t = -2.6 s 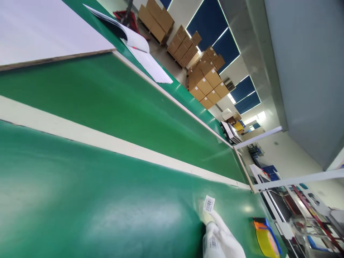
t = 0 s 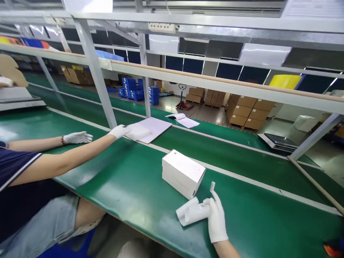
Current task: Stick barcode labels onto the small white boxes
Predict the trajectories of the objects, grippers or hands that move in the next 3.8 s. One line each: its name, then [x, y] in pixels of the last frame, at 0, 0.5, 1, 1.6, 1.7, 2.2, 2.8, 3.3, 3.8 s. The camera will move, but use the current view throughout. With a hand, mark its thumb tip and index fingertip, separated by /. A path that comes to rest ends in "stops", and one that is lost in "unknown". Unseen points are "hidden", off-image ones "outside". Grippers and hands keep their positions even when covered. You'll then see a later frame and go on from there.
barcode label backing strip: [192, 211] [201, 252] [135, 191] [203, 196] [213, 197] [212, 198] [210, 201] stops
small white box: [183, 173] [183, 173] [182, 176] [241, 233] [238, 236] [245, 248] [247, 256] stops
barcode sticker: [213, 186] [224, 199] [193, 153] [259, 218] [250, 218] [233, 225] [231, 229] [231, 229] [229, 231]
right hand: [209, 196]/[209, 190] [223, 231]/[222, 204] [198, 185]/[196, 152] [269, 222]/[263, 222] [260, 216]/[263, 229] [241, 222]/[245, 229] [240, 224]/[239, 232] [242, 226]/[243, 234] [243, 233]/[245, 237]

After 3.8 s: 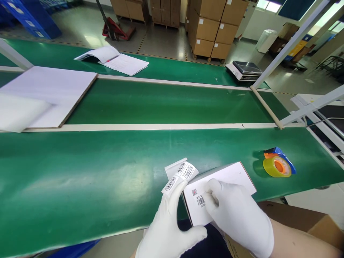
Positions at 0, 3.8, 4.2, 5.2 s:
barcode label backing strip: [180, 175] [194, 190] [197, 196] [186, 199]
barcode sticker: hidden hidden [200, 190] [213, 167]
left hand: [193, 226]/[185, 179] [186, 198]/[189, 194] [188, 194]/[189, 180] [173, 184]/[178, 178]
right hand: [215, 196]/[217, 201] [208, 191]/[207, 169] [209, 188]/[203, 183] [216, 179]/[214, 170]

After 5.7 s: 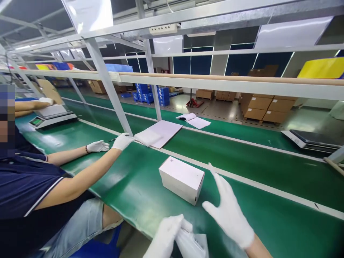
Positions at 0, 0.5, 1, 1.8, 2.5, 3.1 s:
barcode label backing strip: [191, 244] [146, 186] [235, 215] [234, 218] [234, 218] [231, 214]
small white box: [182, 180] [224, 215] outside outside outside outside
barcode sticker: [210, 166] [237, 189] outside outside outside outside
left hand: [180, 214]/[189, 231] [143, 189]/[146, 182] outside/[242, 218] outside/[242, 227] outside/[241, 224] [238, 232]/[242, 235]
right hand: [210, 200]/[214, 172] [254, 244]/[242, 194] outside outside outside outside

